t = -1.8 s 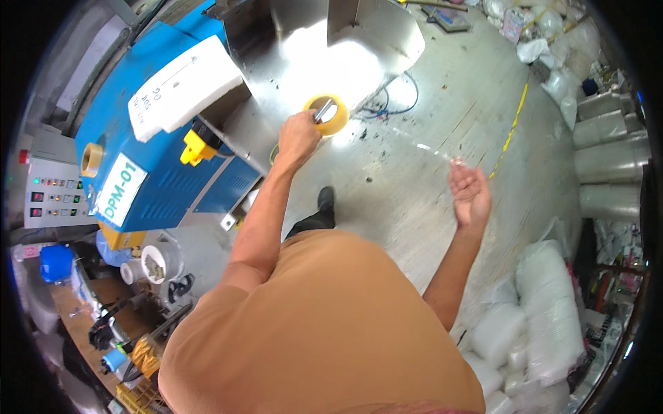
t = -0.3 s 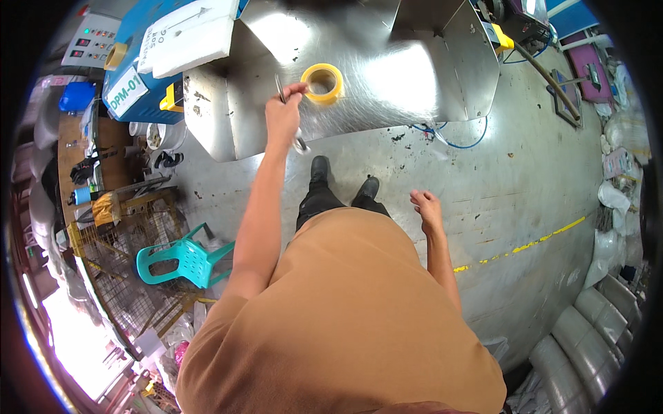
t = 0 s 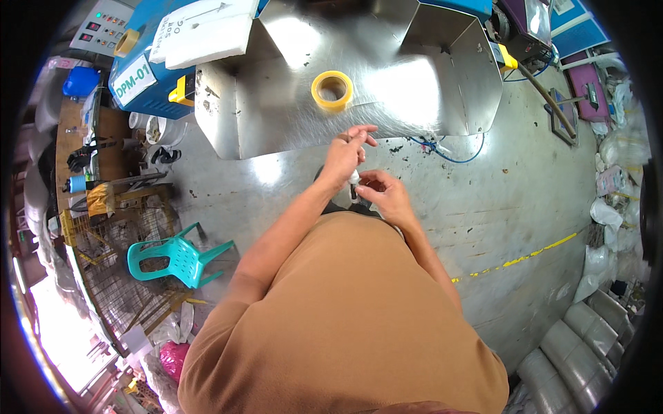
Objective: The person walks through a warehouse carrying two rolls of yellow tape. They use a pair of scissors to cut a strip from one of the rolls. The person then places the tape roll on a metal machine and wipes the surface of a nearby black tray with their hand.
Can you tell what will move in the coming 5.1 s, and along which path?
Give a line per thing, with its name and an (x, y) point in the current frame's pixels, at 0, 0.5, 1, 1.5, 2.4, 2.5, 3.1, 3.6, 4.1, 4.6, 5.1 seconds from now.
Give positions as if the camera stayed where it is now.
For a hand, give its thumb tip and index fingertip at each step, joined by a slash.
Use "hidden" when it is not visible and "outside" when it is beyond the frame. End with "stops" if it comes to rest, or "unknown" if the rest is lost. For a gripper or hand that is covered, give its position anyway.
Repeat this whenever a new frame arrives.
yellow tape roll: (331, 91) (331, 91) (331, 91) (331, 91) (331, 91) (331, 91) (335, 89) (344, 98) (345, 106) (347, 108) (350, 109)
scissors with white-wrapped handle: (353, 174) (370, 163) (392, 164) (378, 168) (375, 156) (375, 158) (357, 174) (355, 166) (365, 150) (370, 141) (375, 139)
left hand: (362, 132)/(374, 130) (389, 120)/(402, 134) (406, 149)/(404, 161) (384, 156)/(390, 160) (383, 143)/(391, 152) (381, 144)/(390, 154) (374, 109)/(372, 97) (376, 108)/(379, 109) (385, 110)/(389, 108) (384, 116)/(388, 112) (386, 108)/(388, 106)
right hand: (363, 186)/(363, 180) (369, 179)/(378, 171) (372, 184)/(384, 183) (380, 195)/(369, 178) (388, 183)/(373, 170) (387, 186)/(364, 173) (346, 183)/(343, 187) (340, 177)/(350, 180) (354, 154)/(357, 170) (361, 143)/(365, 165) (360, 142)/(363, 159)

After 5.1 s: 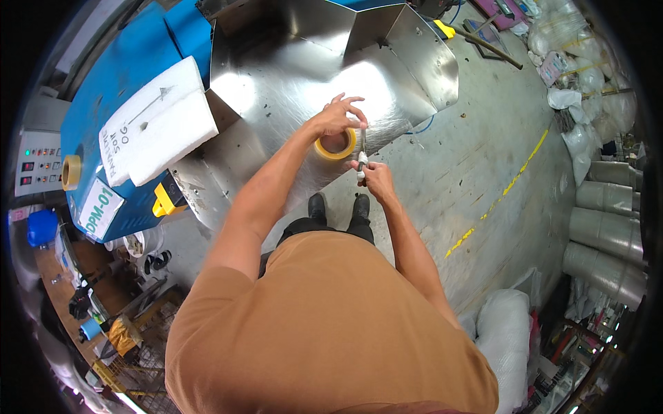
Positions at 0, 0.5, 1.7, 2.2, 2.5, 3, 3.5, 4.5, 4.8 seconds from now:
yellow tape roll: (335, 141) (337, 140) (333, 141) (323, 141) (322, 140) (323, 141) (323, 141) (323, 141) (320, 155)
scissors with white-wrapped handle: (363, 155) (380, 162) (407, 168) (420, 181) (421, 180) (432, 182) (447, 189) (400, 74) (397, 78)
strip of clear tape: hidden hidden hidden hidden hidden hidden (409, 123) (333, 253) (290, 275)
left hand: (362, 124)/(361, 120) (346, 122)/(332, 99) (334, 159)/(319, 123) (339, 150)/(335, 131) (336, 146)/(334, 131) (344, 115)/(327, 92) (400, 107)/(403, 102) (309, 250)/(315, 243) (267, 273)/(270, 268)
right hand: (352, 164)/(360, 178) (371, 174)/(378, 185) (409, 169)/(400, 189) (423, 185)/(414, 202) (424, 185)/(415, 201) (434, 188)/(424, 202) (441, 195)/(431, 202) (402, 85)/(408, 79) (331, 158)/(327, 155)

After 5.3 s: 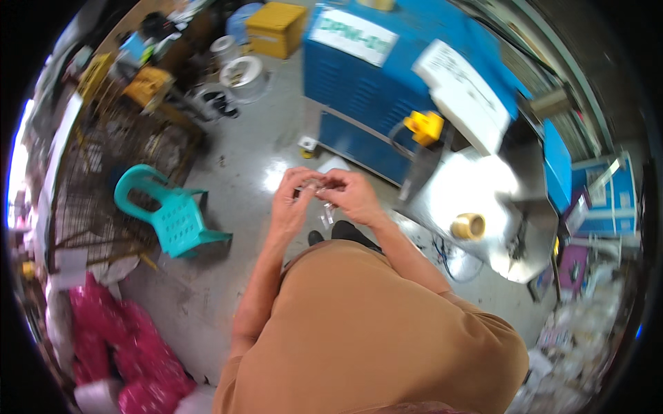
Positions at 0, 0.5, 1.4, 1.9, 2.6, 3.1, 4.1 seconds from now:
strip of clear tape: (322, 202) (237, 124) (177, 48) (195, 39) (209, 16) stops
left hand: (310, 186)/(316, 177) (232, 121)/(234, 112) (170, 50)/(170, 47) (192, 38)/(192, 38) (204, 15)/(203, 16) (208, 14)/(208, 15) (214, 16)/(207, 18)
right hand: (316, 194)/(316, 186) (234, 119)/(233, 116) (219, 8)/(226, 7) outside outside outside (241, 13)/(245, 21)

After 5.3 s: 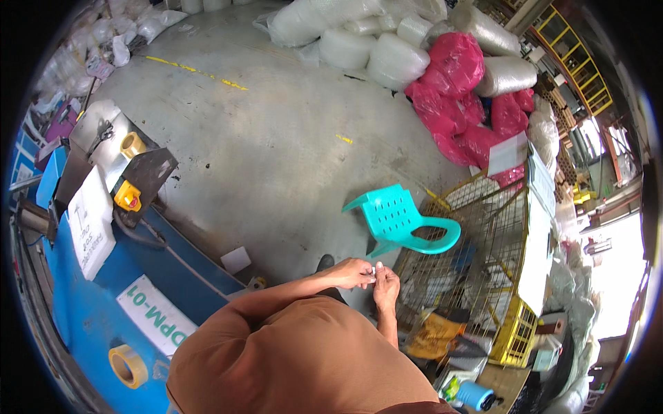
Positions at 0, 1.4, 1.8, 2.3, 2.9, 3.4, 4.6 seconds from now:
strip of clear tape: (375, 270) (252, 87) (291, 63) hidden hidden (167, 47) (146, 44)
left hand: (374, 278)/(369, 278) (257, 83)/(255, 85) (226, 156)/(228, 158) (195, 119)/(197, 121) (161, 84)/(162, 88) (160, 85)/(162, 87) (119, 75)/(120, 77)
right hand: (380, 263)/(374, 277) (336, 130)/(339, 131) (286, 67)/(291, 69) (237, 56)/(245, 59) (215, 55)/(219, 55) (167, 47)/(169, 46) (144, 45)/(147, 44)

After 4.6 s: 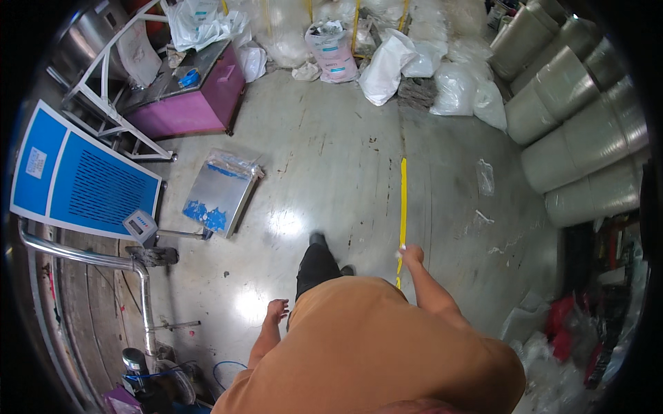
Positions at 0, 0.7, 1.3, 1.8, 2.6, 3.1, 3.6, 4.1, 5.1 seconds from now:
strip of clear tape: (402, 249) (401, 151) (395, 95) (406, 72) hidden hidden hidden hidden hidden
left hand: (288, 299)/(290, 299) (274, 137)/(273, 145) (287, 125)/(286, 131) (277, 87)/(279, 91) (308, 90)/(309, 96) (306, 86)/(307, 93) (285, 98)/(286, 106) (272, 97)/(274, 105) (249, 100)/(254, 106)
right hand: (398, 250)/(405, 251) (391, 174)/(397, 179) (394, 91)/(398, 94) (407, 67)/(409, 72) (416, 47)/(418, 49) (380, 30)/(386, 30) (348, 40)/(356, 40) (311, 40)/(317, 39) (201, 40)/(205, 57)

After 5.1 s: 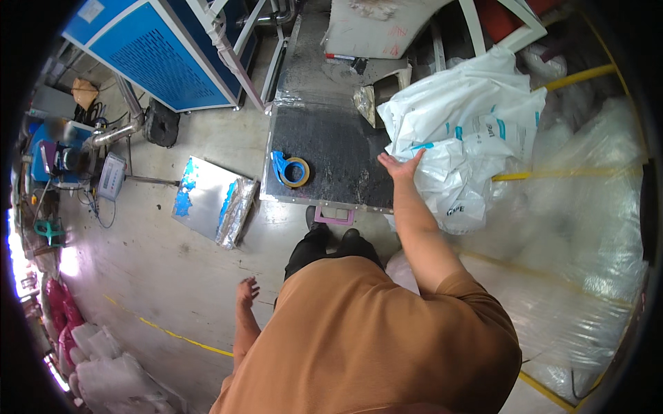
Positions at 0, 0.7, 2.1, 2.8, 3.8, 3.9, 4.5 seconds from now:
white plastic sack with teal print: (464, 122) (481, 125) (469, 134) stops
metal scoop: (379, 97) (379, 97) (394, 96) (390, 78) stops
left hand: (252, 276)/(252, 276) (261, 264)/(259, 264) (364, 105)/(359, 107) (359, 98)/(340, 83) (291, 181)/(278, 183) (290, 181)/(278, 183) (287, 187)/(280, 191)
right hand: (423, 149)/(392, 156) (510, 158)/(506, 161) (435, 241)/(439, 235) (432, 242)/(436, 238) (387, 195)/(387, 192) (383, 192)/(384, 188) (382, 145)/(391, 139)

